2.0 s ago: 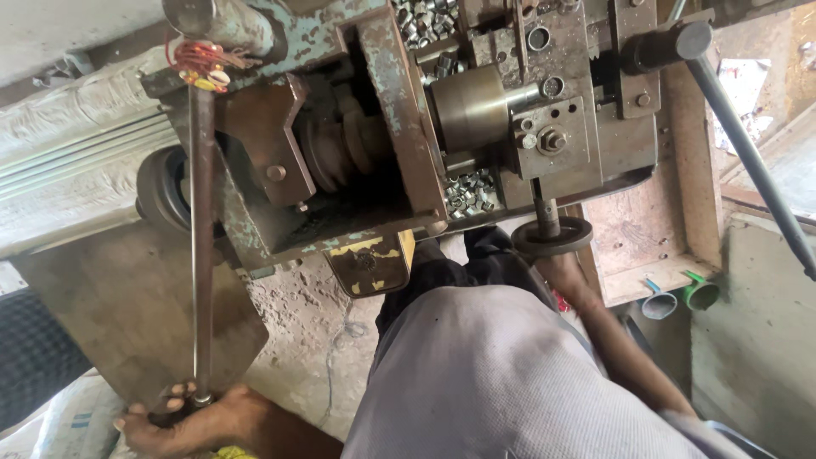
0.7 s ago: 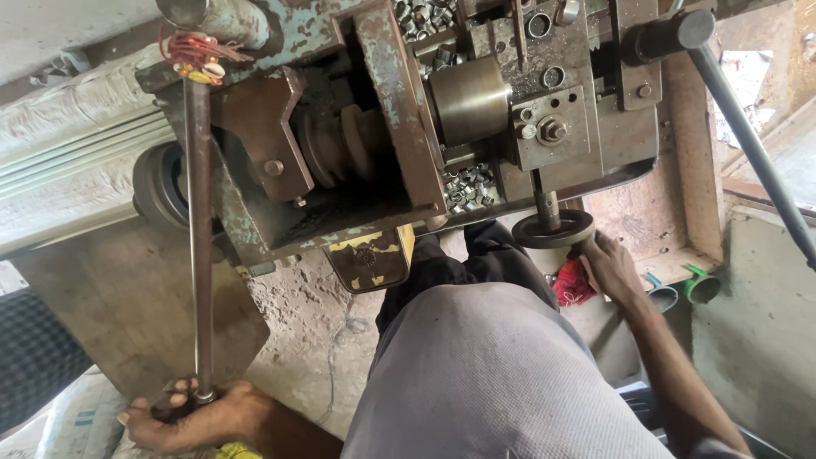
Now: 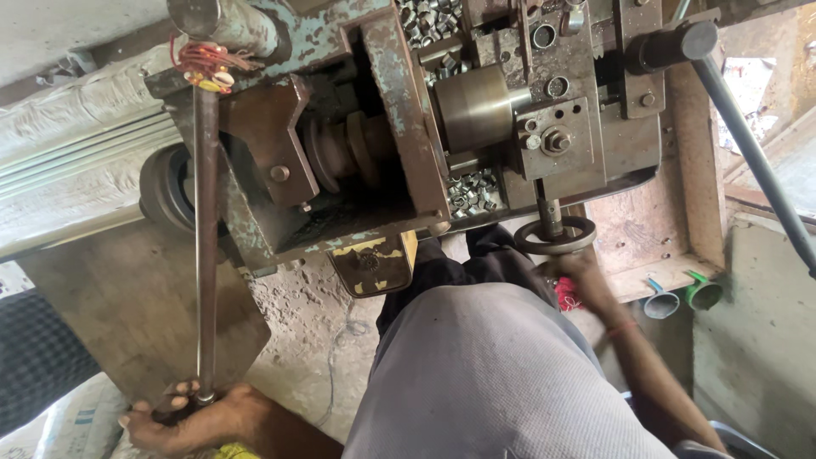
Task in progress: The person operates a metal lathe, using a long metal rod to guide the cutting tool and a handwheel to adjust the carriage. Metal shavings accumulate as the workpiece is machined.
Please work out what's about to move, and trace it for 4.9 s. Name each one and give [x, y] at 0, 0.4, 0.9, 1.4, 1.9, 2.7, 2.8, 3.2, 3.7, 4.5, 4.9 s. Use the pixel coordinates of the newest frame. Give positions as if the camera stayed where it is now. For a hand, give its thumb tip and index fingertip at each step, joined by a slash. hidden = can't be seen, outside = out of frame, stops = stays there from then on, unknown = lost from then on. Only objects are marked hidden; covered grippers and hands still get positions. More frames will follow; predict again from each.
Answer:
right hand: [551, 254]/[540, 246] [557, 240]/[545, 248] [621, 220]/[580, 245] [564, 243]/[559, 246] [538, 240]/[528, 236] [601, 227]/[568, 237] [619, 221]/[576, 238] [623, 215]/[591, 253] [567, 238]/[564, 239] [562, 248]/[551, 240] [575, 232]/[555, 250]

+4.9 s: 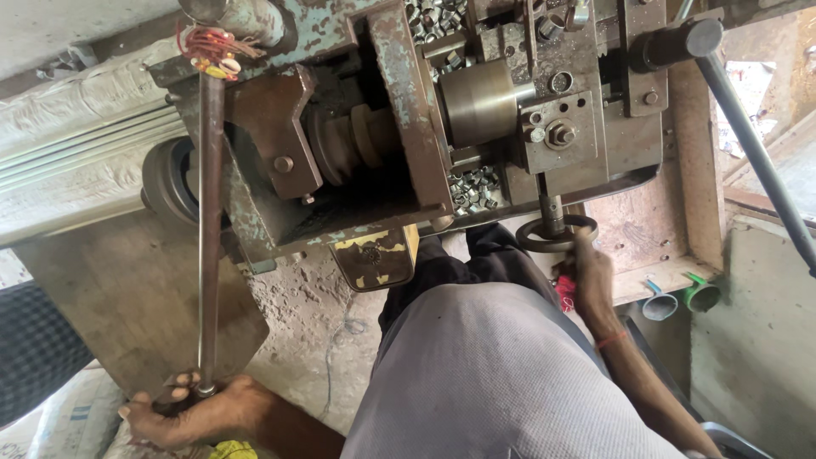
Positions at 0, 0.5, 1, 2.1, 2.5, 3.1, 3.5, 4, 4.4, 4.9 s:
right hand: [577, 232]/[556, 250] [623, 214]/[584, 244] [569, 238]/[563, 239] [538, 246]/[533, 256] [618, 218]/[577, 233] [551, 242]/[546, 256] [559, 258]/[554, 255] [536, 253]/[534, 251] [541, 250]/[536, 244] [621, 215]/[584, 247]

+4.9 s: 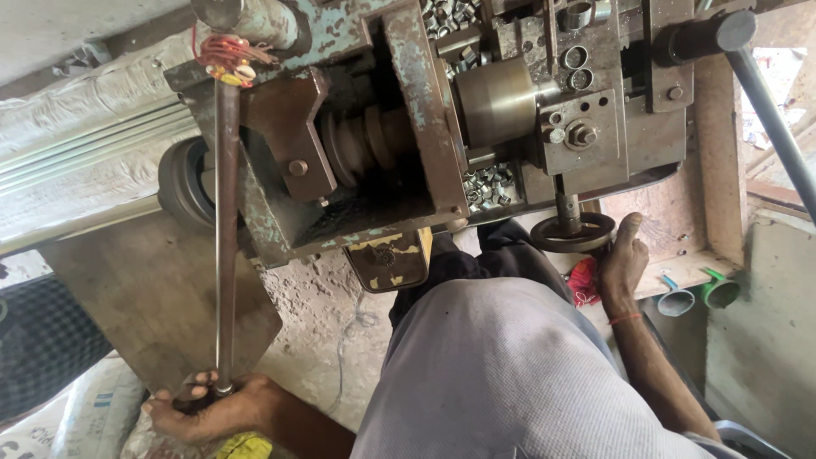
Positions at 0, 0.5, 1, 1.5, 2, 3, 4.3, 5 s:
right hand: [635, 215]/[596, 246] [536, 246]/[528, 242] [558, 252]/[545, 249] [572, 249]/[559, 250] [623, 225]/[585, 236] [574, 256]/[565, 255] [634, 220]/[591, 233] [542, 241]/[541, 240]

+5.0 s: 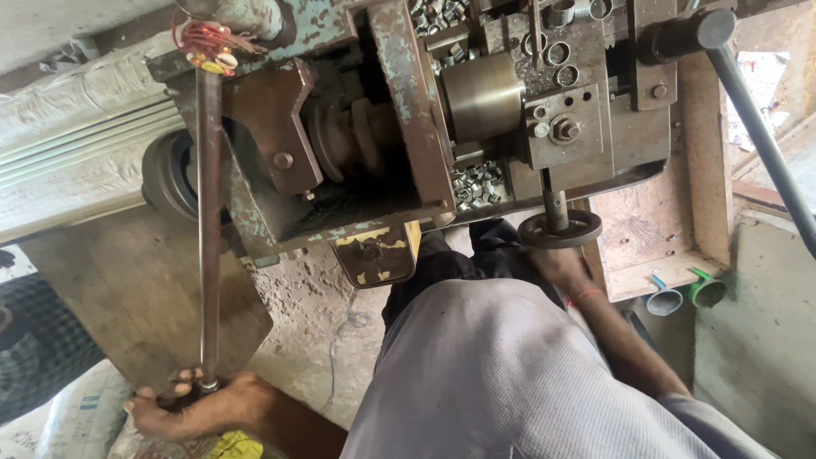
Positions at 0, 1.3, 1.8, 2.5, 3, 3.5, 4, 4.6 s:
right hand: [534, 237]/[533, 236] [559, 234]/[547, 241] [631, 210]/[593, 246] [559, 258]/[548, 253] [534, 247]/[533, 240] [558, 234]/[548, 241] [625, 210]/[587, 241] [573, 241]/[565, 243]

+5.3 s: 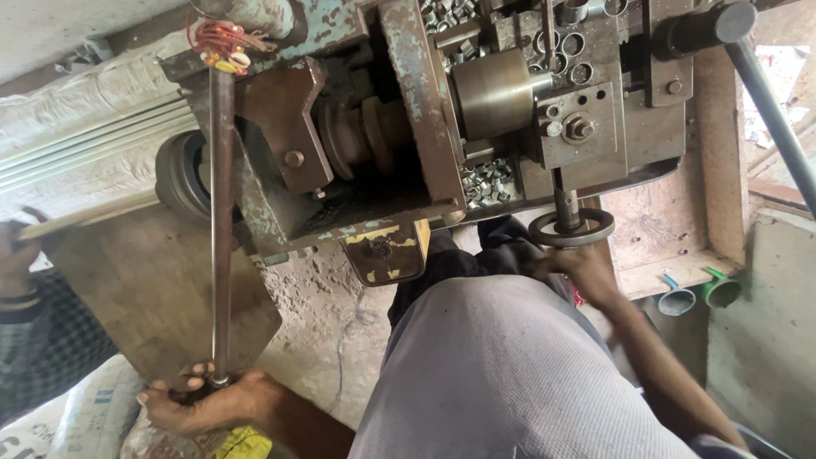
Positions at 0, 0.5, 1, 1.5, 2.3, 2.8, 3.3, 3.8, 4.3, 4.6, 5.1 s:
right hand: [557, 244]/[552, 239] [600, 225]/[571, 234] [638, 211]/[601, 248] [568, 236]/[565, 232] [561, 251]/[554, 238] [609, 225]/[576, 236] [638, 215]/[603, 256] [581, 240]/[575, 243] [560, 235]/[549, 223] [571, 247]/[560, 239] [617, 221]/[583, 231]

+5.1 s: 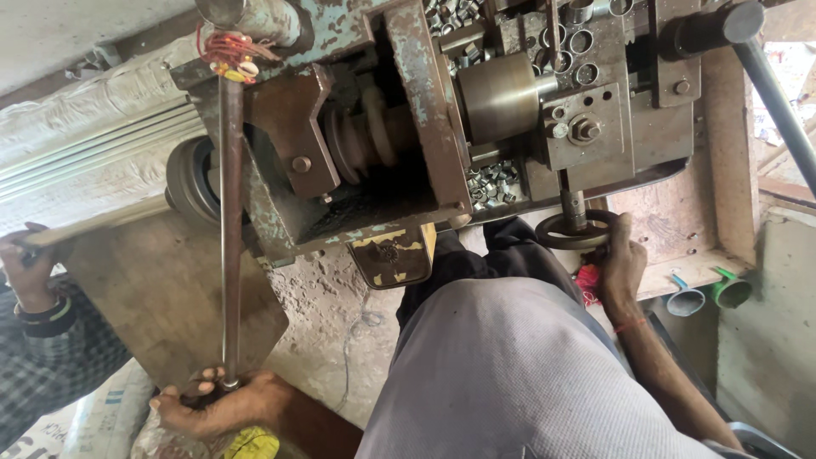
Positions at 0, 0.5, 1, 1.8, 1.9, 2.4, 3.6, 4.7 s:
long metal lever with black handle: [231, 232] [231, 230] [228, 229] [228, 233] [228, 231] [236, 227] [231, 231] [278, 241]
left hand: [156, 401]/[178, 394] [156, 402]/[172, 387] [155, 401]/[170, 387] [151, 402]/[172, 393] [151, 402]/[172, 391] [158, 400]/[175, 385] [169, 399]/[184, 386] [284, 385]/[261, 386]
right hand: [622, 222]/[589, 232] [645, 213]/[613, 251] [590, 240]/[585, 244] [583, 239]/[577, 232] [577, 237]/[571, 235] [649, 214]/[604, 228] [565, 234]/[555, 217] [548, 242]/[548, 234]

